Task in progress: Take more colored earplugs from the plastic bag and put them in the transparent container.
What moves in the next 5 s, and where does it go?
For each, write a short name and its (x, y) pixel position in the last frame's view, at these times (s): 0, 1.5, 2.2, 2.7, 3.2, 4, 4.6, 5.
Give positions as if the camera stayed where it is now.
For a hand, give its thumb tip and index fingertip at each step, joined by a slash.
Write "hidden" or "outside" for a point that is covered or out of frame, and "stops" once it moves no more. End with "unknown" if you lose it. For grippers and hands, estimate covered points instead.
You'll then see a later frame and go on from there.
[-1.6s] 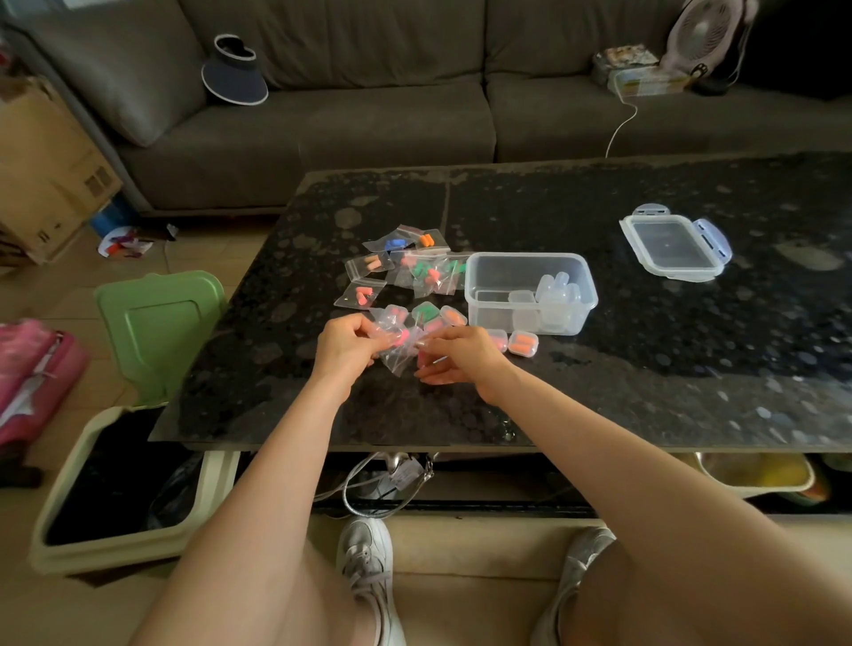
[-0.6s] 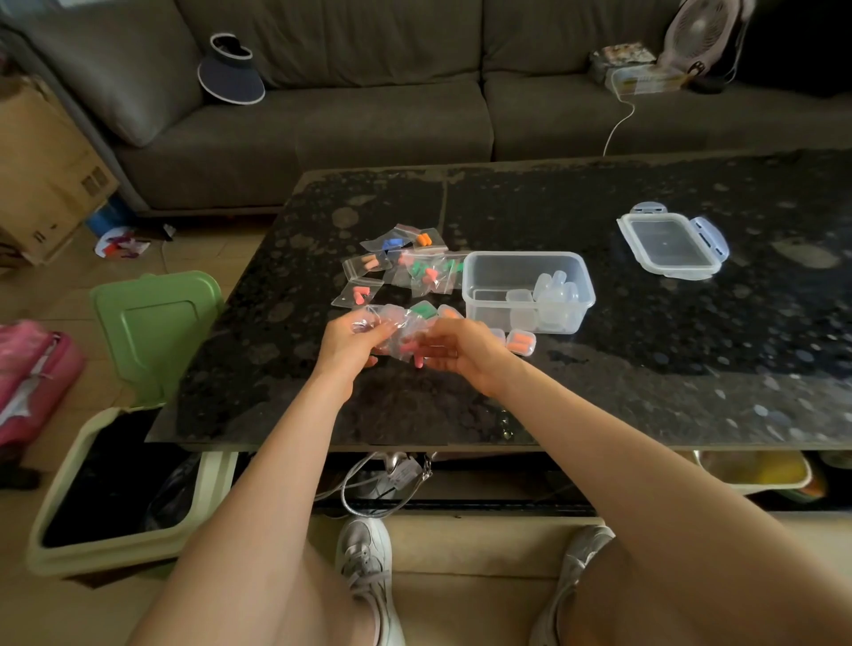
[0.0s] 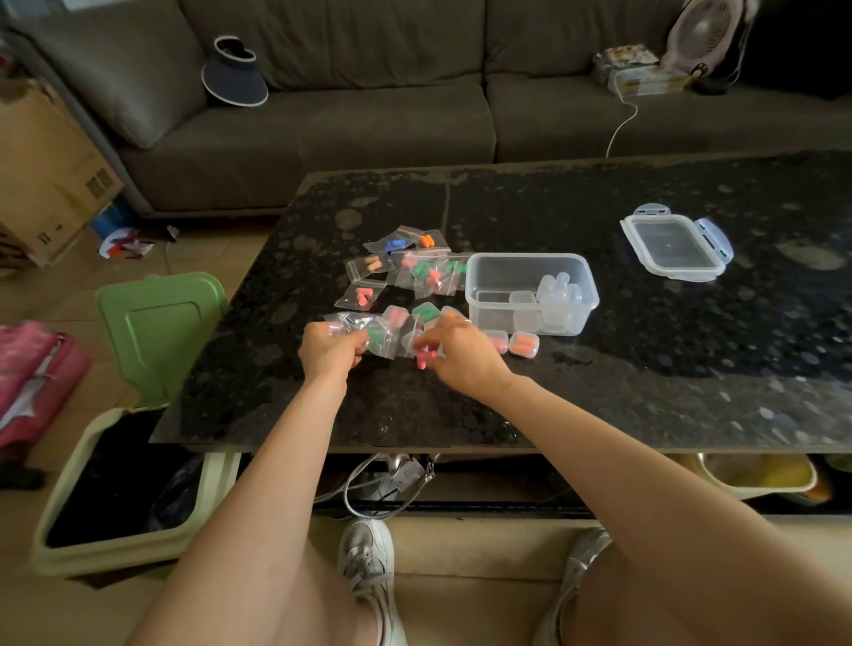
clear zip bag (pink earplugs): (361, 332) (335, 351) stops
pair of pink earplugs: (423, 357) (416, 338) hidden hidden hidden hidden hidden hidden
small clear case (pink earplugs): hidden (450, 362) (437, 327) (436, 330) (435, 323) (438, 332) (442, 332) (437, 322)
left hand: (364, 331)/(349, 328) (411, 324)/(427, 334) (447, 321)/(442, 339) (441, 318)/(437, 345) (437, 311)/(440, 329) (437, 318)/(450, 322) (446, 326)/(447, 330) (439, 324)/(445, 340)
right hand: (429, 353)/(413, 345) (443, 375)/(434, 351) (429, 350)/(421, 317) (425, 349)/(420, 318) (420, 341)/(425, 312) (423, 350)/(420, 320) (430, 355)/(430, 327) (430, 340)/(425, 311)

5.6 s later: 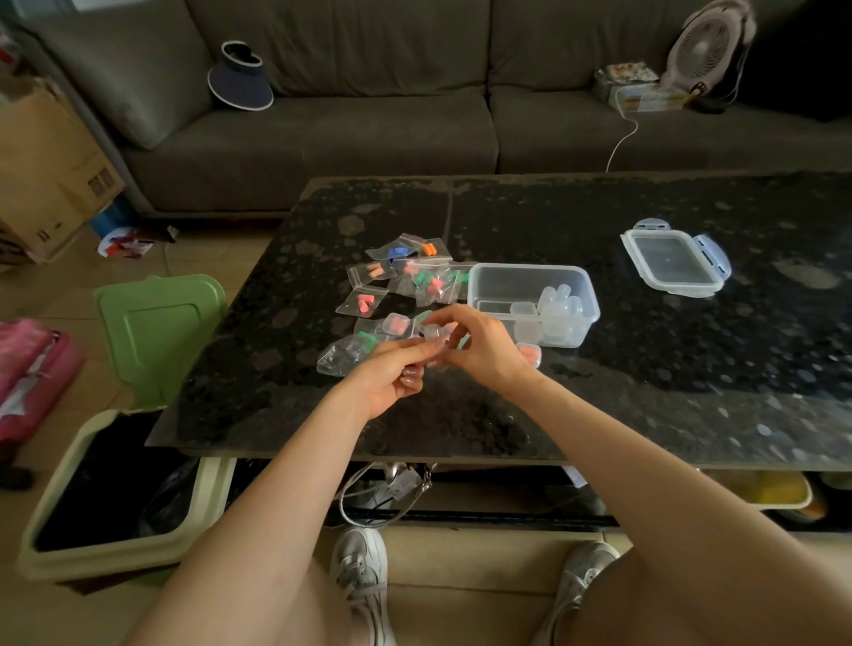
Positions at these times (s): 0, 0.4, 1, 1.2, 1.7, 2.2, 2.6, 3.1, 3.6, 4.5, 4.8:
pair of pink earplugs: hidden hidden hidden hidden (423, 332) (427, 335) (426, 337) (437, 345) (437, 346) (455, 376) (455, 376)
small clear case (pink earplugs): (437, 334) (437, 336) (441, 334) (438, 336) (435, 340) (438, 337) (434, 336) (438, 344) (437, 346) (455, 376) (455, 376)
clear zip bag (green earplugs): (367, 337) (367, 337) (367, 337) (367, 337) (367, 337) (367, 337) (367, 337) (367, 337) (367, 337) (413, 312) (435, 330)
green earplug: (369, 337) (369, 337) (369, 337) (369, 337) (369, 337) (369, 337) (369, 337) (369, 337) hidden hidden (438, 350)
green earplug: (366, 345) (366, 345) (366, 345) (366, 345) hidden hidden hidden hidden hidden hidden (432, 351)
left hand: (444, 342)/(443, 349) (442, 326)/(442, 347) (432, 321)/(442, 331) (418, 328)/(425, 338) (432, 334)/(429, 327) (433, 335)/(430, 302) (414, 324)/(425, 325) (437, 334)/(435, 339) (430, 333)/(416, 330) (395, 324)/(395, 315) (420, 318)/(423, 313)
right hand: (433, 354)/(427, 323) (432, 352)/(429, 325) (429, 338)/(447, 314) (434, 340)/(452, 313) (431, 348)/(446, 316) (436, 344)/(452, 311) (433, 343)/(446, 310) (428, 354)/(424, 323) (431, 358)/(435, 333) (437, 337)/(436, 321) (447, 312)/(445, 305)

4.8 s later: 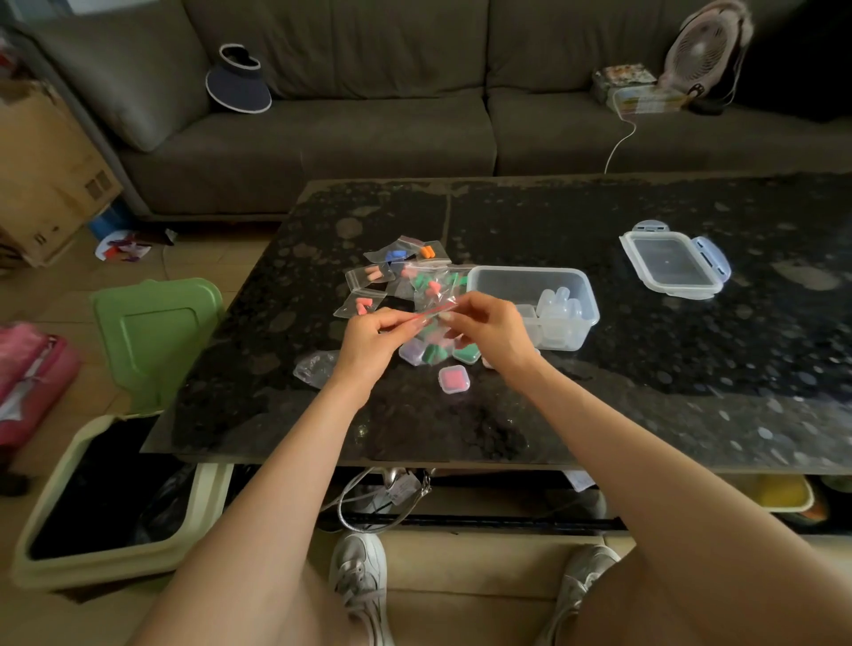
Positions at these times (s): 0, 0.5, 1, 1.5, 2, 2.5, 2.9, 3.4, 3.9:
clear zip bag (green earplugs): (433, 336) (414, 362) (420, 368) (419, 369) (418, 333) (402, 341) (388, 354) (391, 362) (398, 356)
green earplug: (437, 354) (413, 376) (423, 376) (428, 377) (397, 342) (380, 334) (371, 340) (404, 373) (408, 370)
green earplug: (430, 356) (405, 376) (414, 381) (417, 382) (391, 337) (373, 338) (371, 331) (381, 333) (391, 335)
left hand: (418, 321)/(422, 316) (427, 331)/(420, 341) (431, 338)/(411, 344) (429, 328)/(412, 342) (411, 354)/(403, 339) (383, 349)/(371, 337) (359, 335)/(353, 327) (395, 335)/(393, 327) (382, 342)/(378, 336)
right hand: (445, 315)/(444, 309) (430, 337)/(429, 321) (425, 338)/(436, 329) (426, 336)/(437, 337) (442, 321)/(456, 328) (429, 331)/(434, 342) (423, 352)/(426, 349) (406, 328)/(404, 311) (416, 324)/(413, 323)

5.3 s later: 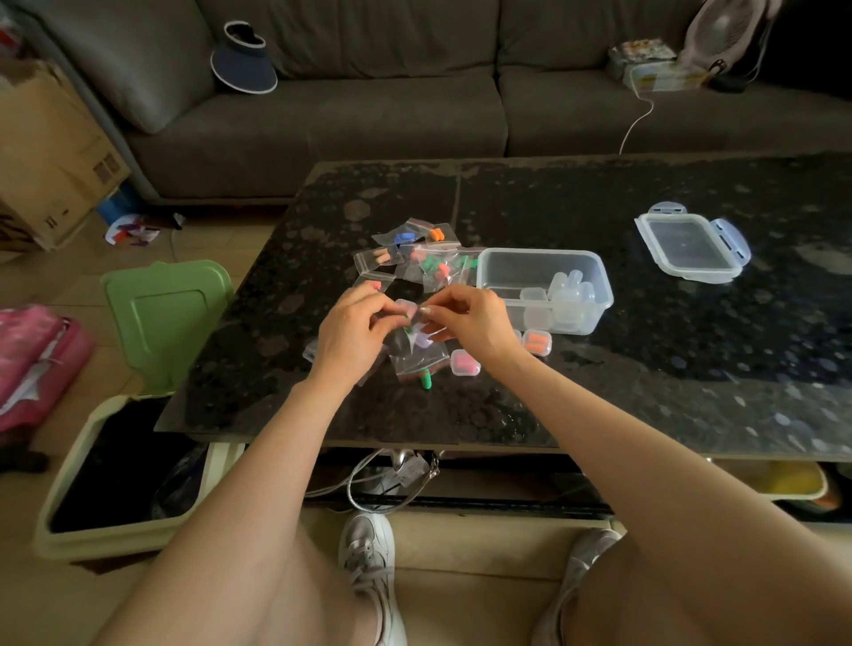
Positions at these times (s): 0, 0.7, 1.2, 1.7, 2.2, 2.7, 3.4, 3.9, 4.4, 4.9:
clear zip bag (green earplugs): (417, 348) (390, 329) (397, 313) (413, 315) (416, 319) (421, 308) (380, 320) (332, 349) stops
green earplug: (426, 380) (421, 356) (443, 309) (436, 312) (435, 316) (449, 313) (435, 311) (428, 314) (440, 303) (466, 296)
green earplug: hidden (371, 312) (376, 309) (403, 316) (407, 321) (416, 316) (430, 308) (431, 306) (436, 300) (464, 292)
left hand: (400, 319)/(398, 316) (355, 307)/(356, 309) (368, 308)/(368, 307) (392, 314)/(396, 307) (396, 317)/(398, 317) (400, 311)/(402, 309) (347, 308)/(343, 304) (421, 305)/(419, 296) (438, 310)/(435, 304) (464, 298)/(464, 289)
right hand: (426, 307)/(425, 306) (428, 362)/(432, 359) (427, 311)/(433, 310) (431, 318)/(422, 310) (420, 325)/(421, 317) (434, 315)/(437, 317) (441, 309)/(444, 310) (434, 315)/(436, 310) (451, 298)/(449, 286) (489, 272)/(487, 289)

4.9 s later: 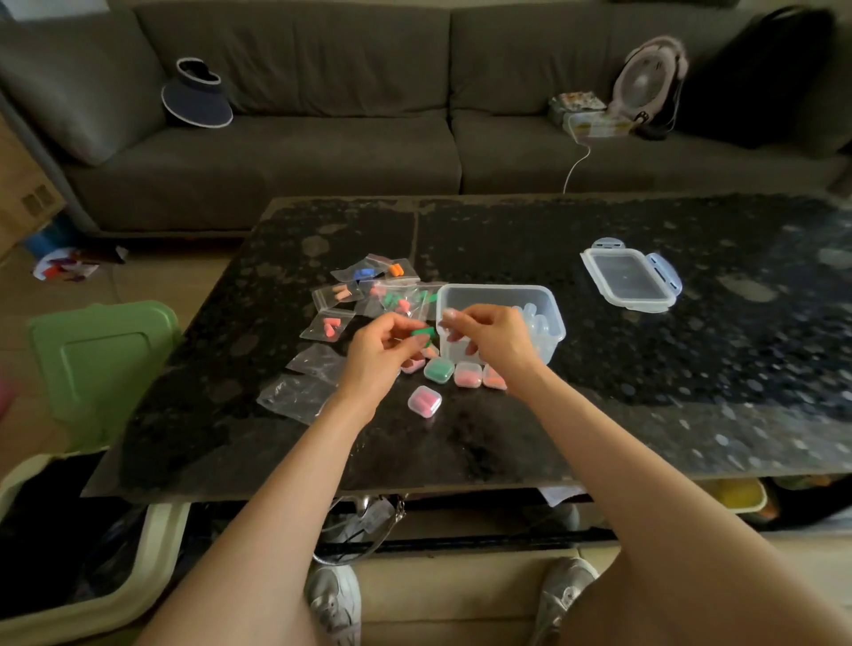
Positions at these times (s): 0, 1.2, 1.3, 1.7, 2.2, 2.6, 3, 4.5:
green earplug: (426, 334) (402, 339) (402, 339) (404, 342) (403, 354) (402, 364) (395, 360) (402, 351)
green earplug: (423, 330) (399, 336) (400, 337) (403, 337) (402, 352) (401, 361) (392, 358) (396, 338)
small clear case (green earplugs): hidden (439, 339) (436, 343) (424, 345) (418, 354) stops
left hand: (424, 336)/(424, 328) (414, 342)/(418, 338) (412, 344)/(417, 338) (432, 357)/(417, 325) (427, 367)/(421, 352) (427, 370)/(411, 357) (411, 369)/(401, 349) (399, 341)/(397, 332)
right hand: (447, 310)/(446, 326) (447, 331)/(452, 332) (445, 338)/(446, 338) (433, 346)/(425, 340) (407, 353)/(410, 367) (409, 366)/(413, 371) (406, 368)/(420, 350) (411, 370)/(419, 337)

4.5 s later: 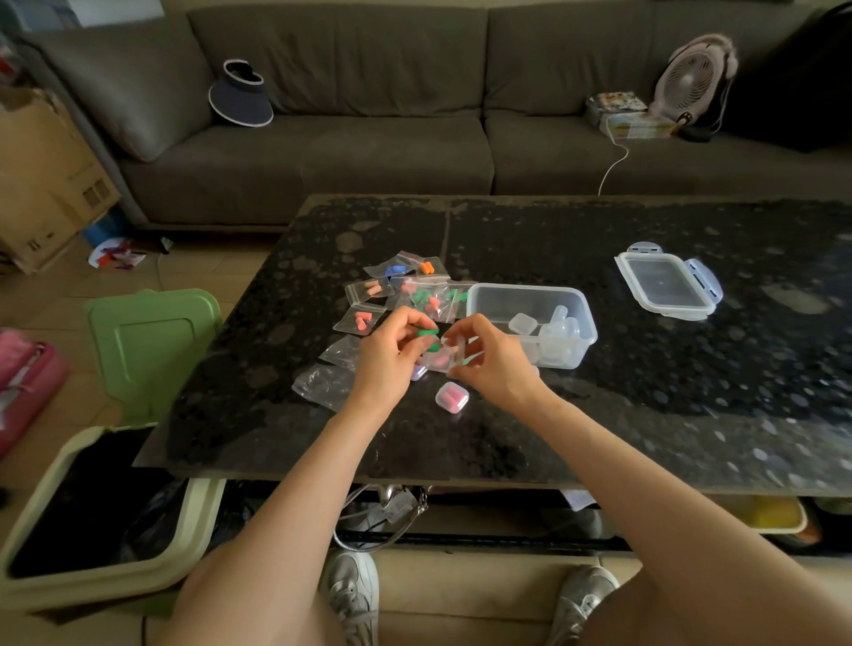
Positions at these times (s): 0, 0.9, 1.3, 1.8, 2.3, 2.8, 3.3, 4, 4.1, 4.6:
clear zip bag (pink earplugs): (343, 353) (343, 353) (343, 353) (343, 353) (343, 353) (343, 353) (372, 360) (354, 358) (316, 346) (86, 452)
clear zip bag (green earplugs): (325, 386) (325, 386) (325, 386) (325, 386) (325, 386) (325, 386) (325, 386) (284, 409) (243, 421) (87, 463)
green earplug: (433, 346) (436, 344) (436, 347) (437, 354) (448, 350) (461, 360) (475, 391) (471, 395) stops
green earplug: (427, 333) (435, 333) (438, 338) (441, 346) (448, 342) (462, 355) (476, 384) (472, 388) stops
small clear case (green earplugs): (449, 354) (451, 340) (450, 341) (445, 346) (447, 346) (462, 357) (476, 388) (471, 392) stops
left hand: (430, 336)/(429, 328) (426, 335)/(436, 329) (426, 332)/(426, 326) (429, 329)/(424, 336) (445, 342)/(436, 341) (417, 339)/(413, 342) (382, 378)/(357, 351) (351, 367)/(348, 365) (314, 349)/(311, 352) (61, 441)/(56, 449)
right hand: (440, 365)/(449, 334) (442, 351)/(457, 320) (443, 351)/(455, 320) (439, 353)/(445, 320) (438, 361)/(435, 324) (447, 364)/(456, 340) (465, 393)/(467, 367) (416, 368)/(407, 365) (390, 373)/(382, 370) (296, 415)/(286, 416)

